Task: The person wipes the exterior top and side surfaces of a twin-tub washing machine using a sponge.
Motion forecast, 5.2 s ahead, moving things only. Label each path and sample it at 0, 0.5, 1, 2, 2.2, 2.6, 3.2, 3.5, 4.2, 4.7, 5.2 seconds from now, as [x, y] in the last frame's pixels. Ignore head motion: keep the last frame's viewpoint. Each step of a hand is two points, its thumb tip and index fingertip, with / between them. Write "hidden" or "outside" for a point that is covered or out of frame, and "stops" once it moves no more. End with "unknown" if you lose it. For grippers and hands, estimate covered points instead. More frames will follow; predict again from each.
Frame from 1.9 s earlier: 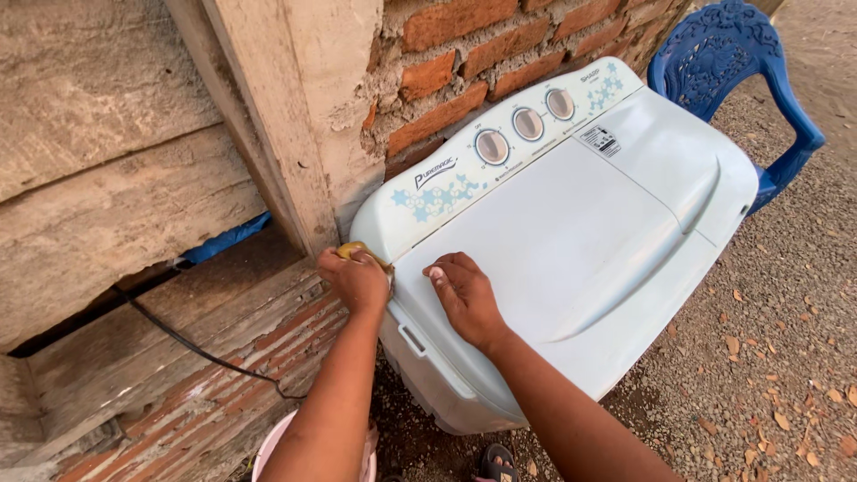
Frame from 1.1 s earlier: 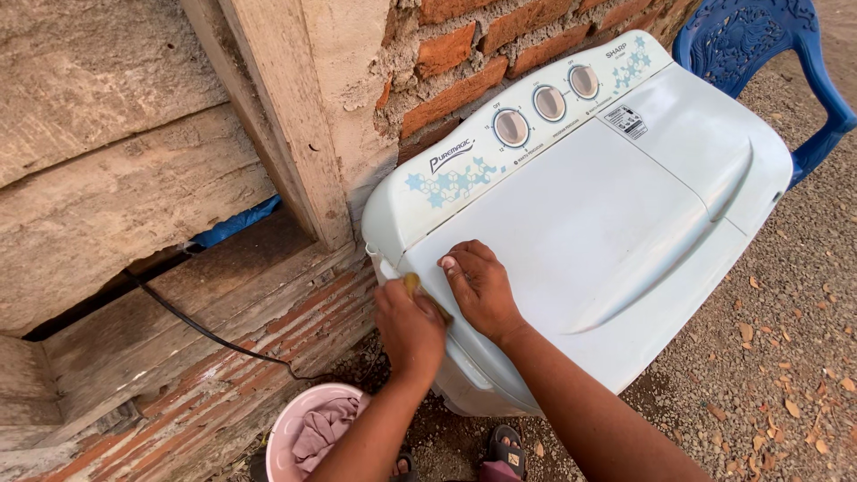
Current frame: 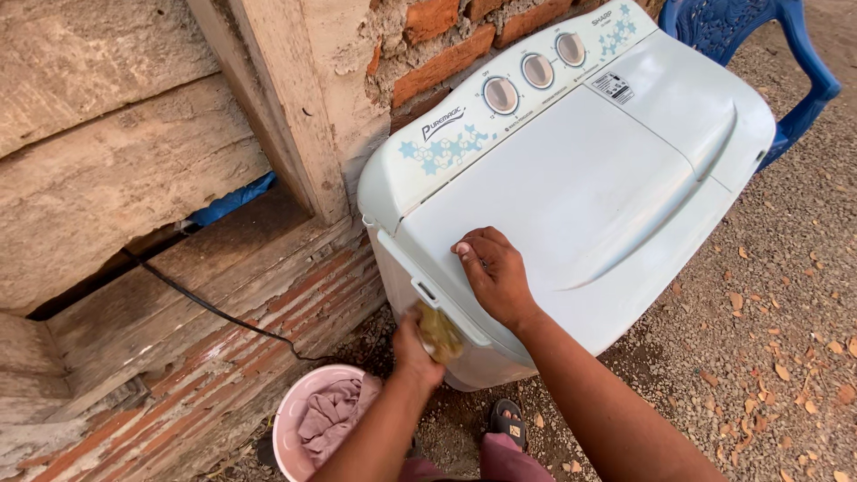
yellow sponge: [438, 332] [414, 312] [422, 326] [458, 341] [448, 235] [467, 233] [666, 264] [704, 277] [639, 327] [686, 251] [687, 239]
left hand: [408, 307]/[427, 298] [389, 285]/[410, 278] [405, 298]/[423, 288] [438, 319]/[453, 308] [464, 250]/[456, 235] [480, 250]/[480, 238] [659, 276]/[659, 252] [686, 265]/[688, 258] [621, 243]/[620, 244] [635, 228]/[635, 232] [655, 224]/[653, 227]
right hand: [462, 249]/[455, 253] [451, 279]/[441, 271] [450, 289]/[436, 272] [481, 284]/[468, 266] [531, 273]/[519, 259] [608, 276]/[596, 269] [696, 290]/[674, 281] [712, 279]/[714, 251] [662, 325]/[637, 330] [701, 248]/[690, 237] [686, 242]/[685, 238]

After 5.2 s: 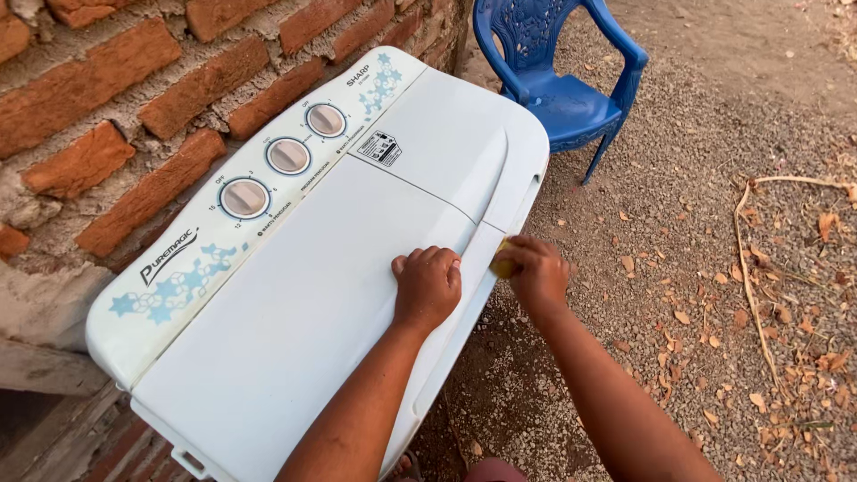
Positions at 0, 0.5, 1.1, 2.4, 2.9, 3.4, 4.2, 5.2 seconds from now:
yellow sponge: [505, 260] [539, 186] [414, 298] [461, 229] [460, 230] [392, 339] [437, 265] [431, 273]
left hand: [453, 266]/[456, 268] [468, 241]/[470, 242] [373, 205]/[377, 204] [379, 224]/[387, 221] [372, 228]/[381, 226] [371, 230]/[380, 228] [369, 223]/[378, 222] [388, 244]/[394, 243]
right hand: [506, 261]/[502, 259] [540, 189]/[541, 179] [461, 294]/[433, 288] [459, 251]/[459, 247] [456, 232]/[465, 224] [403, 352]/[409, 335] [447, 266]/[423, 266] [443, 287]/[436, 291]

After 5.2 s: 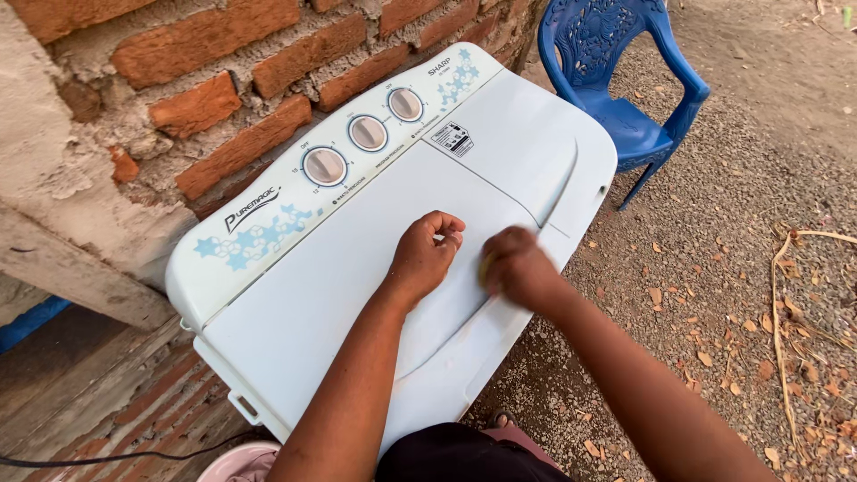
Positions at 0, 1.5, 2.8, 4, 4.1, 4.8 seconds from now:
yellow sponge: [487, 270] [557, 202] [503, 225] [518, 205] [533, 225] [571, 121]
left hand: [460, 234]/[463, 235] [556, 207]/[545, 186] [470, 227]/[450, 216] [472, 212]/[466, 209] [491, 208]/[483, 207] [557, 196]/[533, 168]
right hand: [498, 286]/[492, 288] [580, 212]/[582, 191] [536, 202]/[545, 190] [538, 218]/[516, 202] [551, 228]/[524, 218] [571, 139]/[559, 120]

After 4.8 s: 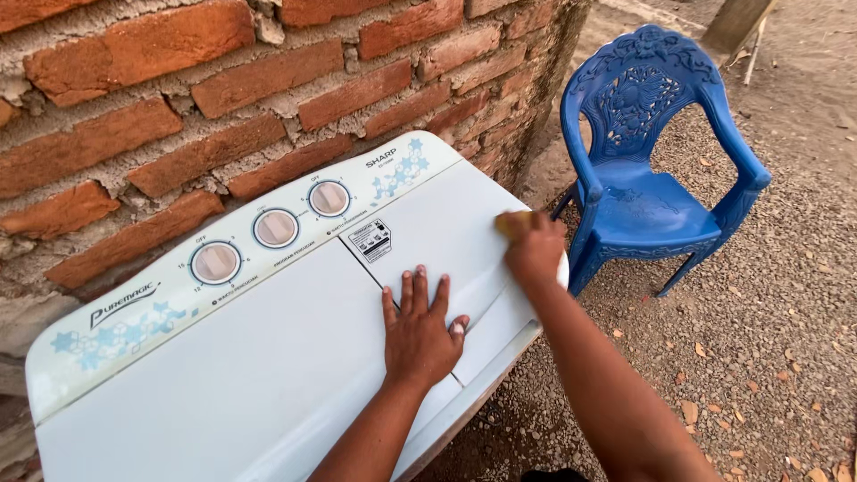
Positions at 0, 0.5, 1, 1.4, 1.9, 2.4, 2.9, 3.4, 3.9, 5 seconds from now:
yellow sponge: [512, 225] [496, 231] [470, 205] [454, 188] [432, 167] [422, 147] [425, 143] [415, 144] [443, 173] [464, 166]
left hand: [461, 320]/[444, 281] [461, 319]/[423, 270] [466, 316]/[416, 263] [421, 252]/[392, 221] [405, 242]/[378, 204] [404, 237]/[379, 204] [409, 237]/[380, 204] [404, 234]/[377, 204] [394, 243]/[379, 219] [463, 228]/[456, 206]
right hand: [515, 243]/[501, 222] [501, 245]/[481, 228] [476, 219]/[462, 203] [453, 206]/[442, 186] [429, 180]/[420, 173] [421, 163]/[415, 149] [421, 158]/[412, 145] [419, 169]/[406, 148] [449, 188]/[427, 180] [463, 165]/[471, 174]

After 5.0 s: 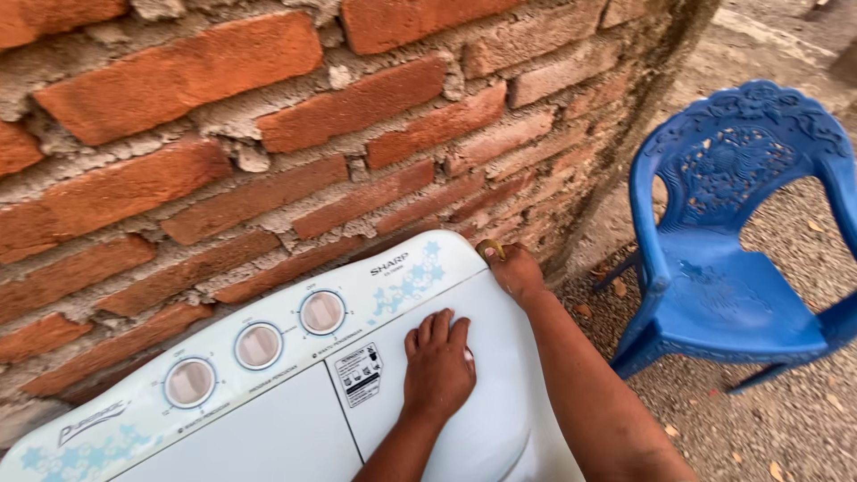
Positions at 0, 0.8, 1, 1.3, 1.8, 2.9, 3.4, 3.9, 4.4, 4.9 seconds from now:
yellow sponge: [491, 250] [574, 367] [554, 405] [492, 453] [506, 445] outside outside outside outside outside
left hand: [466, 353]/[463, 322] [494, 360]/[497, 330] [491, 370]/[497, 343] [469, 393]/[480, 382] [440, 411]/[456, 406] outside/[285, 478] outside outside outside outside
right hand: [490, 249]/[501, 256] [568, 368]/[577, 371] [554, 420]/[558, 405] [511, 476]/[482, 451] [520, 466]/[498, 444] outside outside outside outside outside

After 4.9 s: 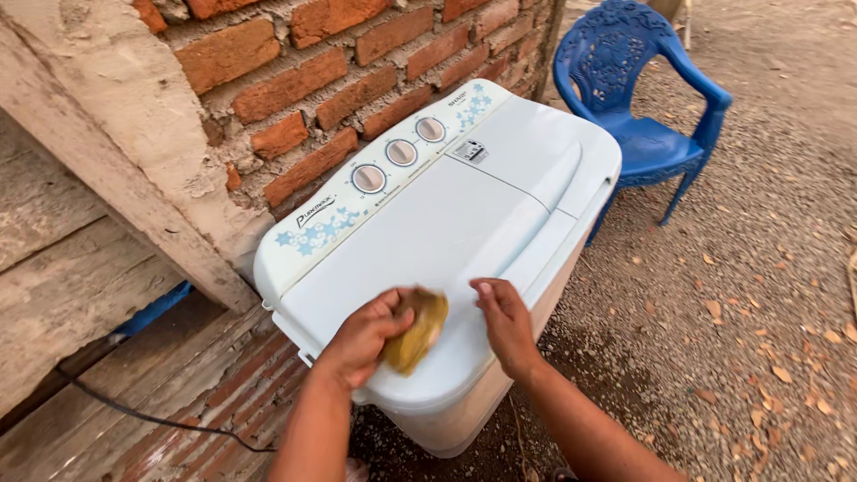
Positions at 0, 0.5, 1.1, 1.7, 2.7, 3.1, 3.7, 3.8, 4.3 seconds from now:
yellow sponge: [415, 331] [384, 349] [441, 259] [514, 177] [449, 323] [494, 247] [576, 190] [549, 211] [513, 227]
left hand: [410, 312]/[424, 299] [340, 298]/[345, 289] [419, 285]/[419, 276] [427, 258]/[426, 252] [424, 250]/[423, 245] [447, 265]/[449, 261] [467, 272]/[469, 270] [468, 269]/[470, 268] [460, 266]/[462, 264]
right hand: [478, 291]/[473, 279] [397, 356]/[382, 329] [464, 268]/[451, 257] [518, 196]/[509, 180] [473, 315]/[448, 320] [516, 261]/[487, 254] [586, 214]/[577, 196] [563, 233]/[545, 218] [530, 236]/[516, 226]

